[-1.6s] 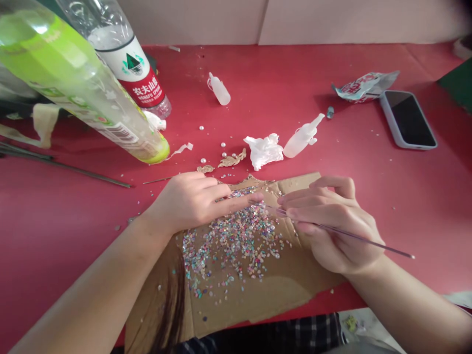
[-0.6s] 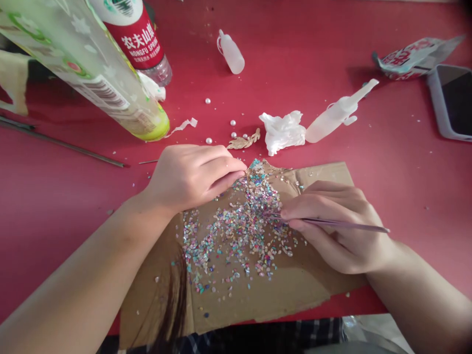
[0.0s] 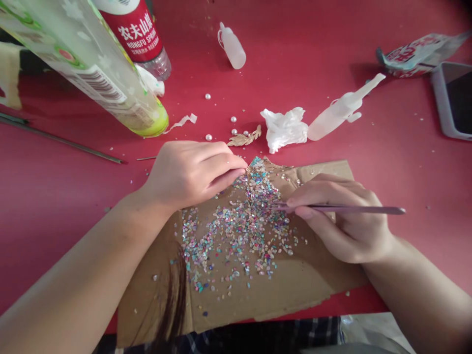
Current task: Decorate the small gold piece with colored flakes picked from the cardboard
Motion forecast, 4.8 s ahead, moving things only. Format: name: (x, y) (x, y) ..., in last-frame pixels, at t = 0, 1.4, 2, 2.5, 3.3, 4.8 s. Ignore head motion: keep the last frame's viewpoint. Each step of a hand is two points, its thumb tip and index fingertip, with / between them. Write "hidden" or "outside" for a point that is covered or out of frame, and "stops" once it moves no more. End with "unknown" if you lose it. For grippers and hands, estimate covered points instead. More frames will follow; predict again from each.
purple metal tweezers: (336, 208) (315, 220) (315, 224) (301, 225) (299, 230) (300, 234)
right hand: (294, 209)/(291, 214) (273, 216)/(268, 217) (270, 223)/(264, 223) (266, 225)/(256, 223) (263, 230)/(254, 227) (262, 232)/(256, 233)

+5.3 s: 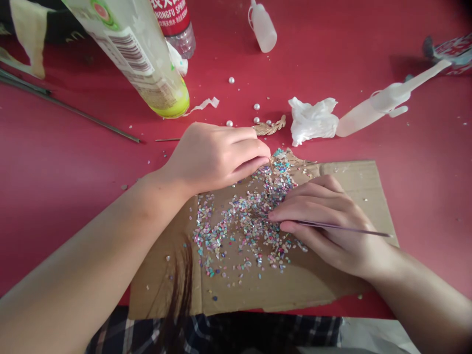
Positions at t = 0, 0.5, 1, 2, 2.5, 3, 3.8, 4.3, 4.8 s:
purple metal tweezers: (324, 226) (342, 227) (404, 209) (371, 202) (368, 203) (373, 202) (373, 204) (372, 201) (374, 200)
small gold piece with flakes: (276, 159) (276, 159) (276, 163) (276, 178) stops
left hand: (267, 155)/(262, 158) (266, 157)/(262, 158) (263, 164)/(262, 164) (266, 174)/(259, 173) (265, 174)/(260, 173) (265, 174)/(259, 174) (265, 174)/(257, 175) (264, 176)/(256, 175) (264, 177)/(260, 175)
right hand: (280, 221)/(273, 223) (292, 223)/(283, 223) (331, 196)/(315, 198) (310, 190)/(301, 195) (308, 190)/(298, 195) (309, 191)/(300, 195) (308, 193)/(299, 196) (310, 192)/(301, 195) (312, 190)/(300, 195)

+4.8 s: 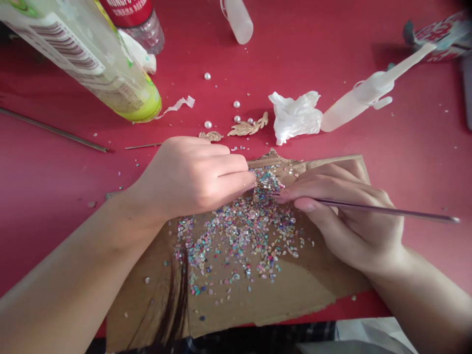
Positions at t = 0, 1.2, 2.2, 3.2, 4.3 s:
purple metal tweezers: (361, 207) (344, 180) (344, 182) (343, 183) (378, 168)
small gold piece with flakes: (261, 183) (264, 190) (264, 192) (265, 192) (262, 182)
left hand: (248, 183)/(244, 181) (251, 188)/(252, 191) (252, 188)/(250, 192) (252, 187)/(250, 193) (251, 182)/(254, 182)
right hand: (297, 197)/(285, 203) (282, 191)/(282, 203) (284, 194)/(283, 206) (283, 194)/(285, 209) (309, 184)/(306, 202)

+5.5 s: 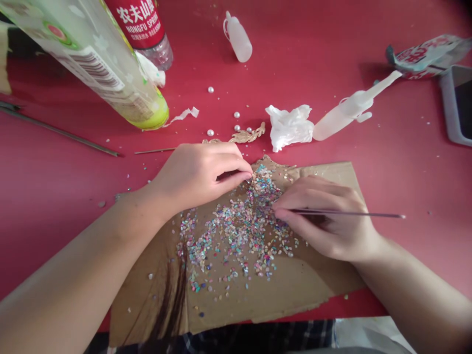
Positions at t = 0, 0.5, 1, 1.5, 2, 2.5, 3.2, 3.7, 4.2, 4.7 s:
purple metal tweezers: (333, 212) (331, 208) (336, 207) (347, 188) (341, 189) (344, 193) (334, 202) (346, 200) (343, 209) (341, 211)
right hand: (279, 210)/(279, 219) (281, 211)/(281, 221) (283, 209)/(284, 218) (289, 195)/(291, 205) (286, 194)/(285, 201) (284, 199)/(283, 207) (280, 204)/(280, 215) (285, 210)/(288, 221) (283, 218)/(288, 229) (282, 217)/(286, 228)

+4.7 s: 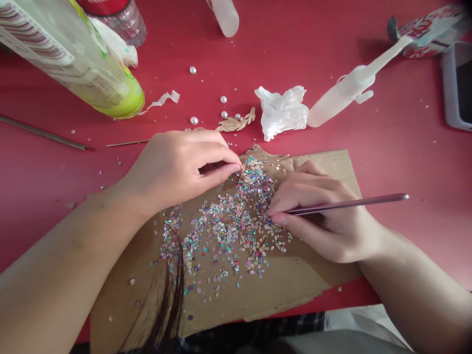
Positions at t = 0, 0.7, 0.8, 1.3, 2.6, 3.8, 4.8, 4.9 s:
purple metal tweezers: (336, 206) (340, 202) (342, 200) (335, 205) (333, 209) (331, 209) (326, 206) (326, 207)

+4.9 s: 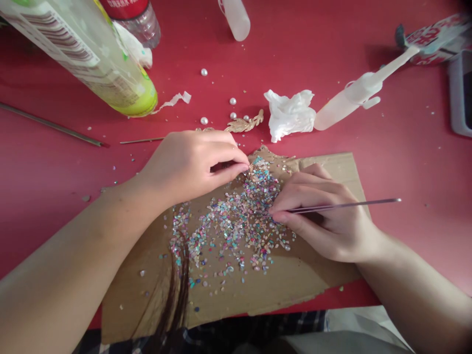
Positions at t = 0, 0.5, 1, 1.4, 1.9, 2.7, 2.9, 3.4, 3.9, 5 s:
purple metal tweezers: (332, 206) (382, 208) (363, 205) (358, 206) (357, 207) (353, 205) (365, 205) (406, 147) (343, 186) (347, 198)
small gold piece with flakes: (255, 165) (256, 181) (259, 188) (259, 189) (259, 190) (259, 190) (260, 183) (257, 157) (258, 175) (258, 180)
left hand: (245, 163)/(245, 168) (248, 184)/(246, 182) (249, 190)/(247, 186) (252, 191)/(244, 188) (251, 190)/(245, 187) (251, 191)/(248, 187) (249, 187)/(248, 182) (241, 164)/(247, 163) (246, 181)/(246, 181) (245, 181)/(238, 184)
right hand: (273, 211)/(275, 222) (296, 209)/(301, 221) (284, 199)/(288, 212) (280, 200)/(284, 213) (280, 201)/(285, 213) (278, 202)/(283, 211) (285, 201)/(288, 208) (331, 147)/(326, 160) (283, 190)/(282, 200) (278, 194)/(281, 204)

